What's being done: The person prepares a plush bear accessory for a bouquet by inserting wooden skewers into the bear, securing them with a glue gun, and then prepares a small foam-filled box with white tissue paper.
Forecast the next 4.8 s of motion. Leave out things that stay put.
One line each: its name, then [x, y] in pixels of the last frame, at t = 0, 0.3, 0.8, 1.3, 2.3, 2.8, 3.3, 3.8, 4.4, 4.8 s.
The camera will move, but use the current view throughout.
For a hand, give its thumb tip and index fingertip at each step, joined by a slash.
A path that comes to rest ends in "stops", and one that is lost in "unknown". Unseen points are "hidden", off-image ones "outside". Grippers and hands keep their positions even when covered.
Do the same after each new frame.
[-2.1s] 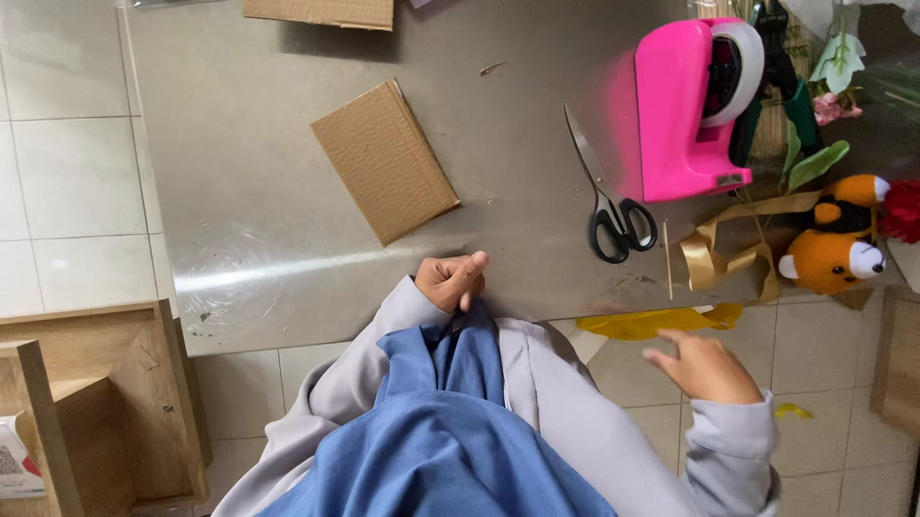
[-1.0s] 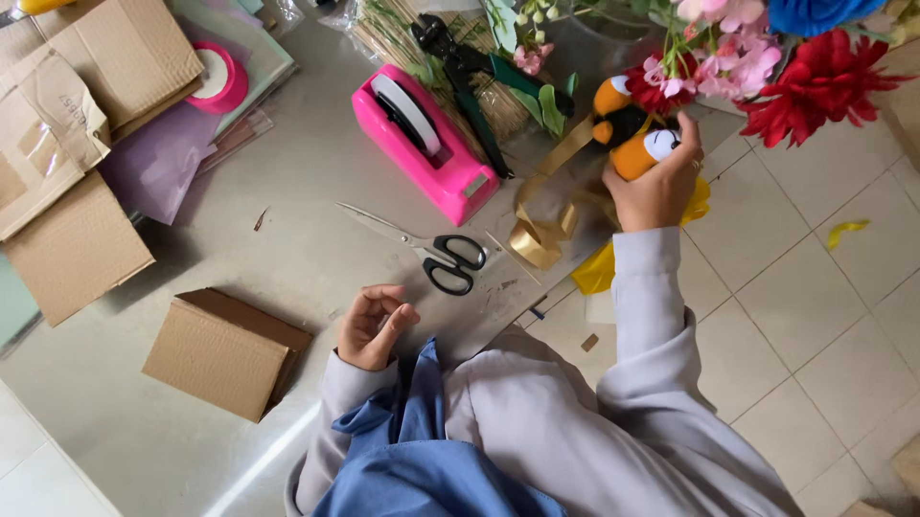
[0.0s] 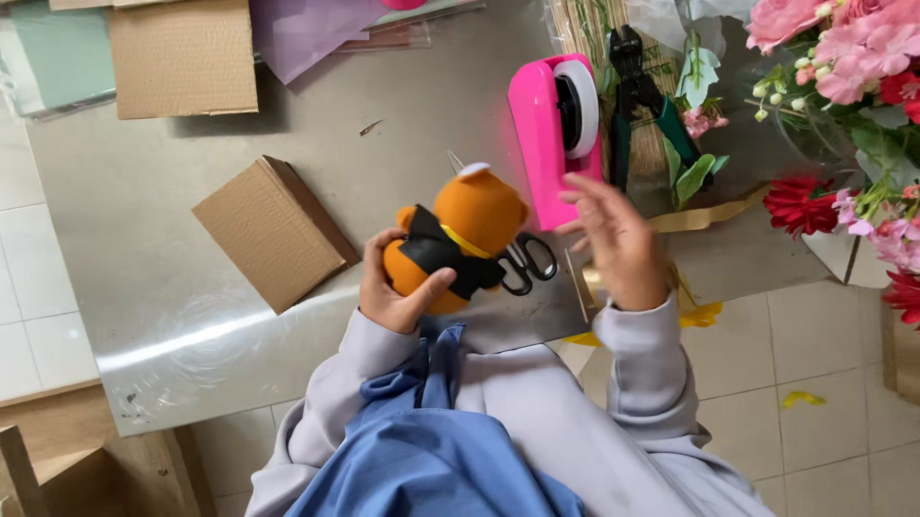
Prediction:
orange plush bear: [454, 243] [415, 235] [433, 206] [427, 198] [425, 203] stops
gold satin ribbon: [676, 223] [676, 223] [676, 223] [676, 223] [676, 223] [676, 223] [611, 259] [796, 261] stops
left hand: [445, 277]/[402, 238] [399, 265]/[359, 237] [403, 234]/[368, 205] [394, 227]/[361, 200] [394, 235]/[344, 193] [413, 234]/[335, 195] [418, 241]/[339, 197] [413, 265]/[342, 217] [511, 259]/[435, 224] [630, 273]/[637, 248]
right hand: [586, 210]/[572, 180] [644, 198]/[651, 185] [645, 199]/[660, 179] [630, 188]/[640, 178] [629, 180]/[640, 174] [563, 220]/[601, 186] [647, 244]/[645, 241] [709, 140]/[737, 109] [692, 288]/[704, 284] [639, 206]/[645, 179]

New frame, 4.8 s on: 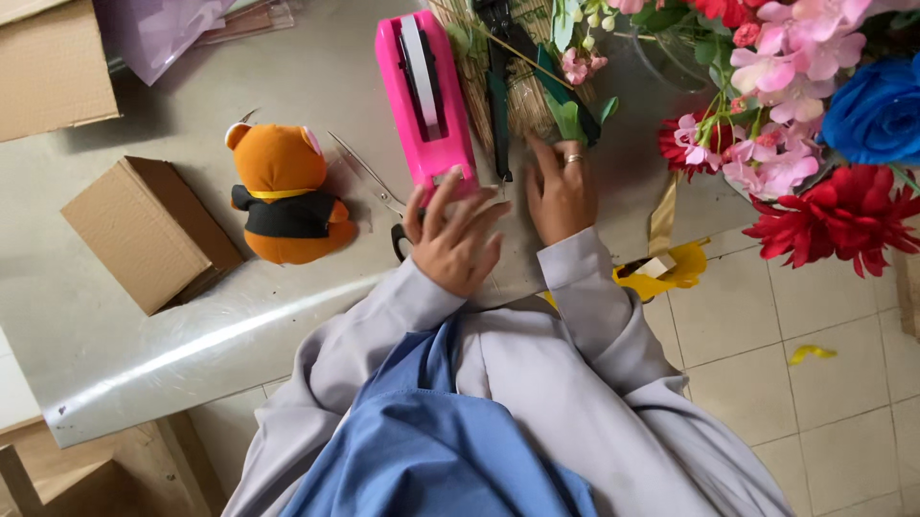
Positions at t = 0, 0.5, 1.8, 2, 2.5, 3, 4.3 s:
bunch of wooden skewers: hidden [484, 108] [484, 108] [484, 108] [484, 108] [487, 138] [514, 191]
left hand: [502, 241]/[508, 215] [515, 218]/[524, 192] [534, 226]/[517, 181] [530, 229]/[513, 181] [502, 213]/[509, 209] [520, 230]/[510, 220] [530, 243]/[523, 243]
right hand: [533, 171]/[530, 142] [551, 156]/[572, 119] [514, 168]/[524, 149] [527, 150]/[521, 165] [500, 158]/[505, 147] [506, 162]/[513, 175] [557, 214]/[565, 212]

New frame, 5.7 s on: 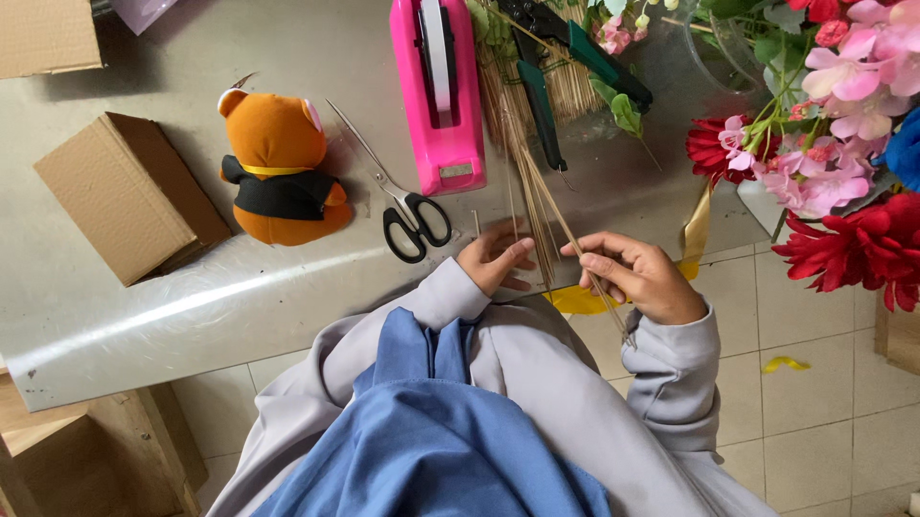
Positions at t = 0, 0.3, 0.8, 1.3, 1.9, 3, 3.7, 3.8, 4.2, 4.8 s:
long wooden skewer: hidden hidden hidden hidden hidden hidden hidden [517, 201] [520, 207] [517, 246]
long wooden skewer: hidden hidden hidden hidden hidden hidden hidden [531, 200] [526, 204] [520, 242]
bunch of wooden skewers: [533, 201] [533, 201] [533, 201] [533, 201] [533, 201] [540, 181] [536, 183] [536, 184] [537, 182] [533, 204]
left hand: [534, 246]/[526, 230] [500, 235]/[504, 213] [483, 230]/[490, 214] [481, 223]/[488, 224] [433, 211]/[448, 203] [514, 219]/[521, 196] [518, 232]/[521, 223] [527, 229]/[526, 222] [539, 231]/[533, 235] [534, 298]/[526, 300]
right hand: [588, 263]/[570, 257] [544, 273]/[534, 272] [543, 258]/[541, 255] [543, 259]/[542, 257] [538, 254]/[536, 255] [538, 208]/[547, 210] [540, 196]/[538, 201] [536, 201]/[533, 204] [532, 199]/[526, 201] [594, 207]/[574, 197]

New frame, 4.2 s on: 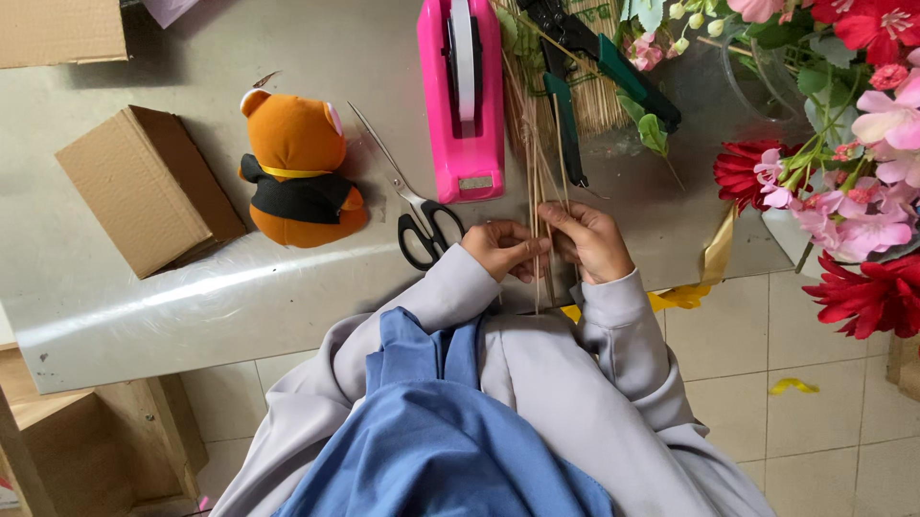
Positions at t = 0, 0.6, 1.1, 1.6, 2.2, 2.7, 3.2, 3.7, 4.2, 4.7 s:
long wooden skewer: [535, 223] [530, 264] [510, 292] [431, 302] [357, 278] [325, 249] [261, 223] [223, 199] [217, 197] [142, 206]
long wooden skewer: [540, 220] [533, 260] [514, 289] [433, 293] [354, 269] [321, 240] [251, 214] [201, 187] [199, 186] [103, 192]
bunch of wooden skewers: [553, 198] [548, 221] [548, 221] [546, 171] [547, 151] [549, 117] [547, 123] [535, 124] stops
left hand: [552, 248]/[546, 250] [544, 318]/[536, 318] [518, 352]/[510, 346] [447, 364]/[445, 355] [391, 333]/[391, 327] [364, 299]/[370, 294] [314, 271]/[322, 263] [292, 232]/[297, 237] [283, 227]/[290, 225] [231, 241]/[228, 251]
right hand: [547, 215]/[541, 216] [611, 228]/[591, 217] [609, 296]/[611, 277] [563, 237]/[569, 209] [546, 234]/[563, 221] [547, 181]/[567, 164] [558, 197]/[563, 192] [335, 113]/[333, 96] [378, 104]/[390, 112] unknown

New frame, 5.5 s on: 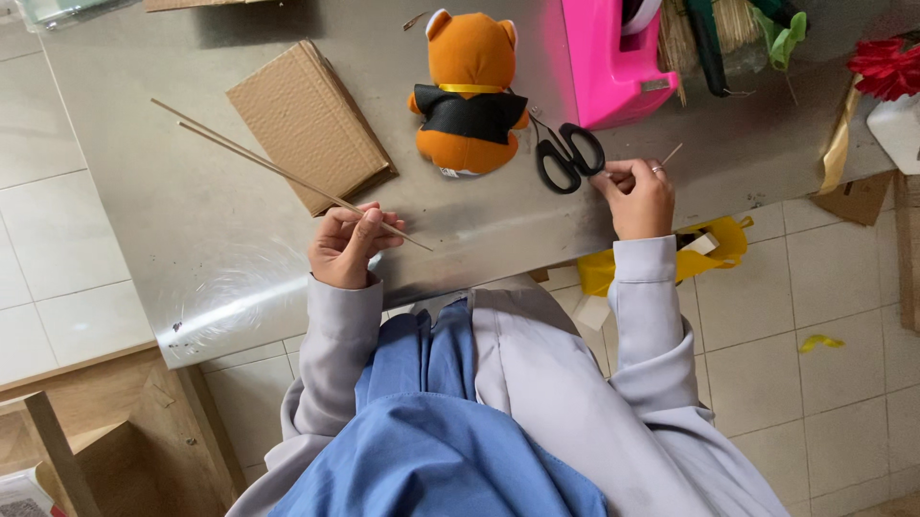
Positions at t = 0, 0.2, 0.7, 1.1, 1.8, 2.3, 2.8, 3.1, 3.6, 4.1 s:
black-handled scissors: [549, 136] [549, 136] [549, 136] [544, 129] [571, 110] stops
pink tape dispenser: [617, 43] [617, 43] [617, 43] [617, 43] [613, 17] outside stops
long wooden skewer: [305, 185] [308, 180] [342, 147] [385, 140] [416, 122] [507, 121] [524, 169] [530, 160] [516, 193] [555, 151]
long wooden skewer: [280, 169] [285, 162] [316, 127] [368, 119] [404, 99] [510, 111] [528, 167] [532, 156] [519, 192] [558, 150]
left hand: [373, 219]/[371, 215] [380, 214]/[378, 210] [416, 185]/[413, 182] [445, 182]/[442, 180] [458, 169]/[458, 167] [513, 174]/[507, 169] [510, 194]/[508, 186] [516, 193]/[507, 179] [478, 151]/[478, 126] [458, 132]/[403, 87]
right hand: [594, 185]/[612, 169] [598, 184]/[606, 177] [615, 299]/[607, 277] [531, 181]/[542, 148] [586, 113]/[650, 69] [601, 106]/[625, 35] [517, 170]/[514, 153] [517, 174]/[510, 168] [513, 207]/[497, 206] [547, 147]/[547, 128]

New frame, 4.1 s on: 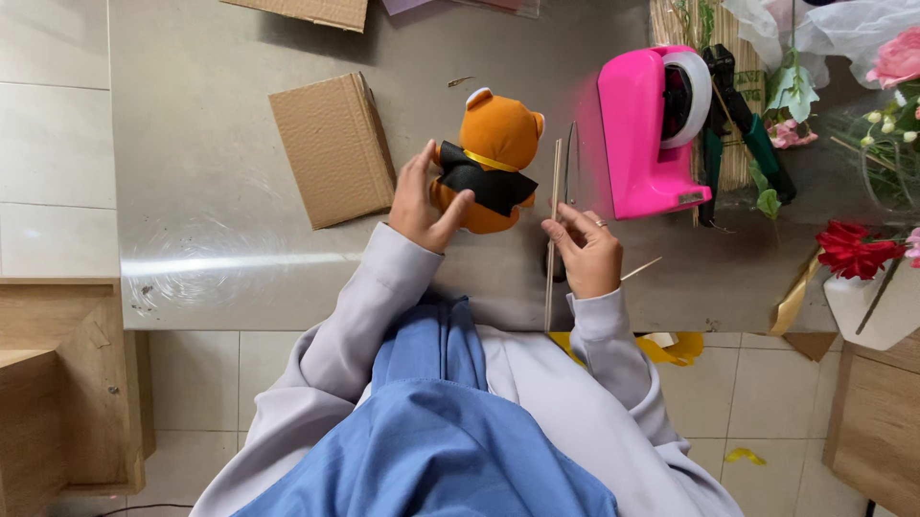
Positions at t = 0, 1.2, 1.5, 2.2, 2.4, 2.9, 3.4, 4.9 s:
orange plush bear: [489, 162] [438, 142] [443, 138] [408, 141] [403, 142] [422, 149] [457, 148] [487, 109]
foam-filled cardboard box: [333, 151] [333, 151] [333, 151] [333, 151] [333, 151] [333, 151] [333, 151] [431, 176]
long wooden skewer: [552, 234] [503, 235] [488, 242] [462, 232] [453, 235] [468, 256] [485, 250] [543, 140]
long wooden skewer: [555, 234] [554, 222] [555, 223] [559, 204] [570, 209] [524, 224] [568, 190] [568, 205]
left hand: [471, 196]/[433, 143] [483, 215]/[454, 164] [469, 209]/[448, 163] [450, 192]/[423, 161] [437, 195]/[412, 158] [448, 219]/[428, 172] [476, 181]/[461, 163] [470, 264]/[439, 226]
right hand: [546, 228]/[551, 211] [505, 242]/[511, 242] [488, 255]/[492, 252] [548, 193]/[557, 198] [568, 199]/[546, 182] [515, 216]/[498, 237] [565, 176]/[543, 189] [545, 261]/[566, 199]

